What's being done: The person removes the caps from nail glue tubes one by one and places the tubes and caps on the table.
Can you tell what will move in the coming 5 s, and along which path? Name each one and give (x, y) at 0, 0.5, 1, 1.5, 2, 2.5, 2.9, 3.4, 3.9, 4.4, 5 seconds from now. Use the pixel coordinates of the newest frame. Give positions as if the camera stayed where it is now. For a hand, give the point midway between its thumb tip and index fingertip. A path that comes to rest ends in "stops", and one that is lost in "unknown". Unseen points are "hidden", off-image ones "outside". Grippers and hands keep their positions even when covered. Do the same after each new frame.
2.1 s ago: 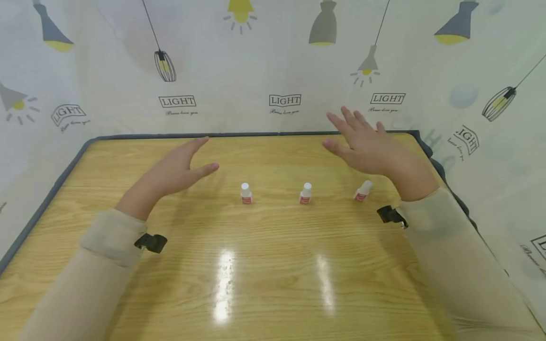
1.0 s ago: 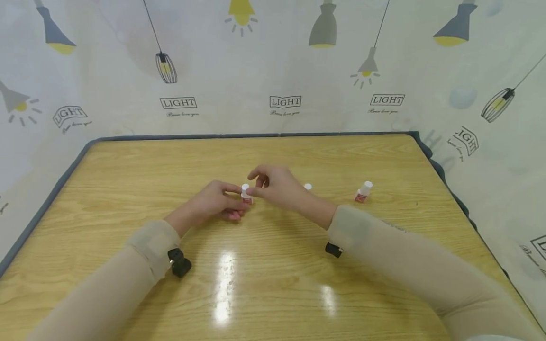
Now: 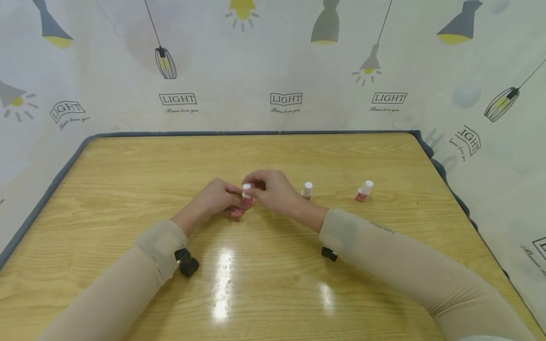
white nail glue cap: (247, 189) (245, 187) (244, 186) (246, 187) (247, 188) (247, 188) (246, 188) (245, 188) (246, 187) (249, 179) (253, 176)
right hand: (247, 188) (246, 187) (244, 186) (246, 186) (247, 187) (245, 188) (245, 189) (246, 187) (245, 188) (249, 180) (251, 177)

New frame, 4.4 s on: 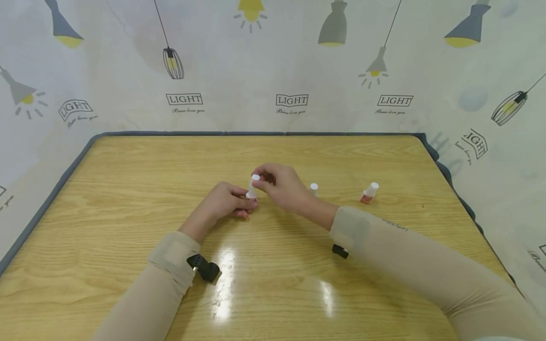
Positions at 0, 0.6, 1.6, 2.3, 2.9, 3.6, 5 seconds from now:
white nail glue cap: (255, 179) (258, 176) (264, 175) (261, 185) (264, 195) (264, 199) hidden
left hand: (258, 200) (258, 201) (259, 200) (259, 202) (258, 201) (258, 201) (304, 191)
right hand: (254, 180) (257, 177) (265, 174) (260, 187) (264, 195) (264, 199) (303, 175)

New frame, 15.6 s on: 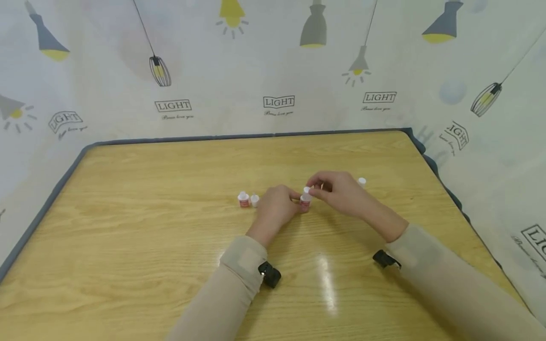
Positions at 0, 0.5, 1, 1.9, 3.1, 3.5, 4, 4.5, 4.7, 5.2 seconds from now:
white nail glue cap: (307, 190) (307, 190) (308, 189) (313, 181) (317, 177) (315, 179) (322, 176) (323, 182) (324, 187) (317, 190)
right hand: (308, 189) (305, 191) (305, 190) (310, 183) (314, 178) (312, 181) (322, 177) (322, 183) (320, 187) (315, 193)

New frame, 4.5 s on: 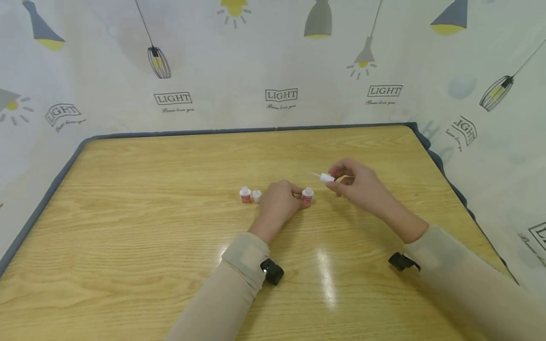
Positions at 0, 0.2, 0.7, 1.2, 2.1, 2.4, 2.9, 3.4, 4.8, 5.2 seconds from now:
white nail glue cap: (327, 178) (327, 183) (320, 186) (316, 194) stops
left hand: (307, 195) (306, 195) (307, 195) (305, 194) (302, 191) (307, 179) (353, 181) (356, 186) (361, 194) (361, 194)
right hand: (325, 179) (323, 183) (318, 190) (314, 196) (318, 191) (333, 172) (353, 166) (358, 176) (362, 184) (362, 184)

